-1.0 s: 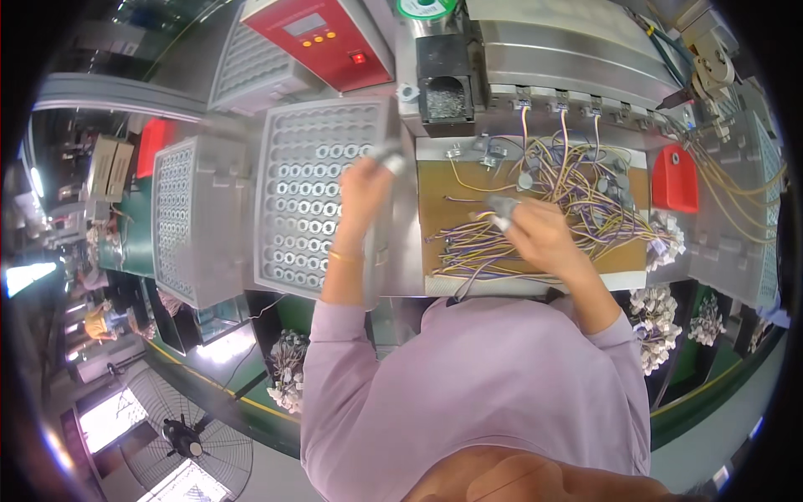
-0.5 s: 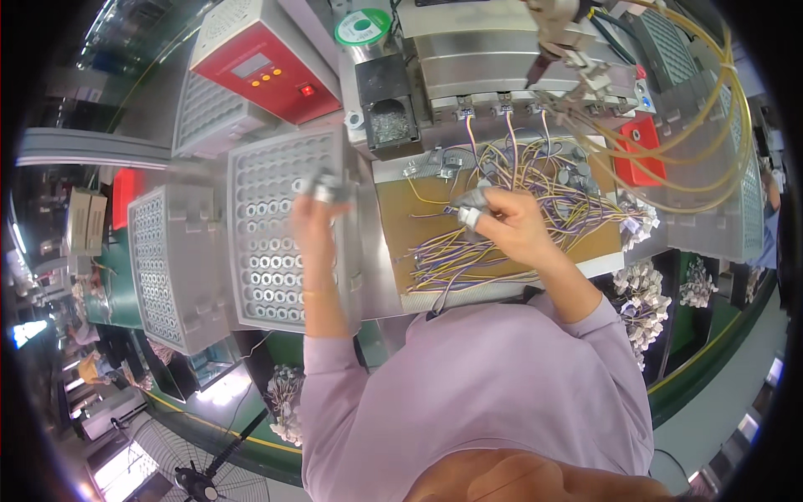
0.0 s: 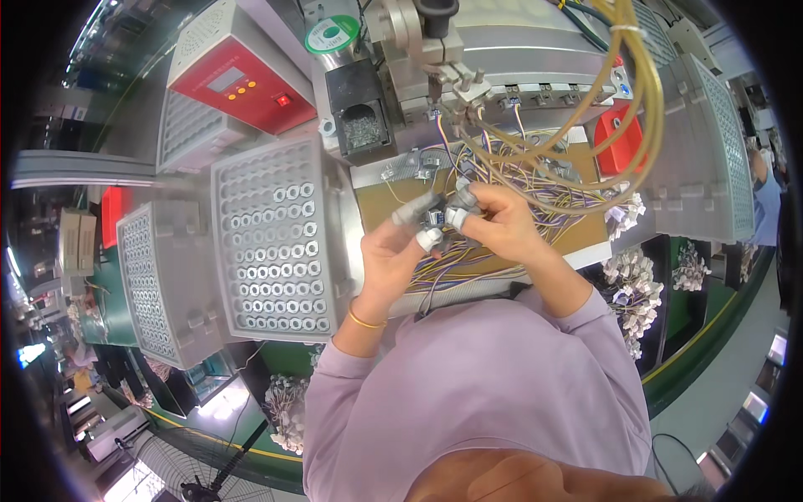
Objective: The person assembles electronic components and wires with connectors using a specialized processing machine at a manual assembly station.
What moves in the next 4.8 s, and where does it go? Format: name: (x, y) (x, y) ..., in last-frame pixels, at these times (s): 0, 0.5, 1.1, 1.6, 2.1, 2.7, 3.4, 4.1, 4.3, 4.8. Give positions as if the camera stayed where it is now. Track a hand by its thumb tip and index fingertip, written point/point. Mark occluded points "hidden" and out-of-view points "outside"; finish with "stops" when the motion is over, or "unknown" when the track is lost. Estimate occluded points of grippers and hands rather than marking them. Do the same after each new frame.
small round metal motor: (435, 217) (444, 216) (461, 222) (546, 154) (552, 112) (540, 101) (576, 96) stops
small round metal motor: (279, 195) (279, 195) (279, 195) (279, 195) (279, 195) (279, 195) (279, 195) (279, 195) (279, 195) (423, 212)
yellow and purple wire harness: (498, 215) (503, 213) (507, 220) (563, 187) (553, 158) (551, 154) (581, 145) stops
yellow and purple wire harness: hidden hidden hidden hidden hidden hidden (476, 229) (494, 224) (506, 226) (498, 213)
left hand: (436, 234)/(430, 196) (444, 234)/(438, 194) (451, 235)/(450, 202) (501, 209)/(497, 175) (521, 181)/(522, 166) (518, 206)/(518, 197) (386, 220)/(388, 198) (314, 204)/(304, 184) (273, 201)/(255, 197) (418, 223)/(411, 192)
right hand: (457, 218)/(456, 215) (469, 218)/(467, 207) (472, 226)/(472, 218) (529, 161)/(523, 154) (559, 119)/(557, 124) (551, 111)/(545, 120) (448, 234)/(437, 225) (466, 228)/(464, 221) (471, 231)/(474, 226) (462, 214)/(458, 205)

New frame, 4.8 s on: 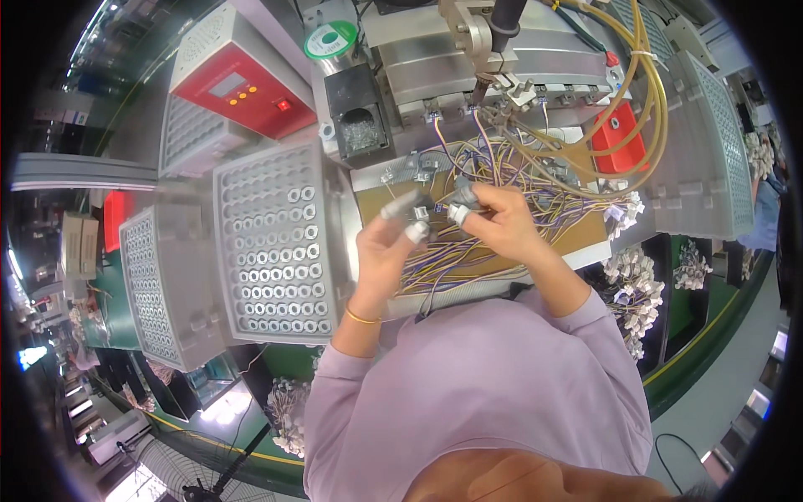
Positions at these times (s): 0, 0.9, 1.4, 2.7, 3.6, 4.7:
small round metal motor: (422, 215) (466, 220) (555, 155) (588, 96) stops
small round metal motor: (294, 196) (294, 196) (294, 196) (294, 196) (390, 205) (502, 198)
yellow and purple wire harness: (494, 215) (512, 221) (573, 190) (592, 149) stops
yellow and purple wire harness: hidden hidden hidden (491, 230) (492, 209) (548, 204)
left hand: (417, 225)/(411, 195) (457, 228)/(455, 199) (516, 209)/(509, 164) (404, 241)/(399, 218) (387, 209)/(379, 184) (497, 214)/(500, 181)
right hand: (460, 216)/(457, 207) (479, 226)/(484, 224) (551, 162)/(543, 155) (456, 230)/(447, 205) (459, 212)/(457, 206) (512, 193)/(506, 181)

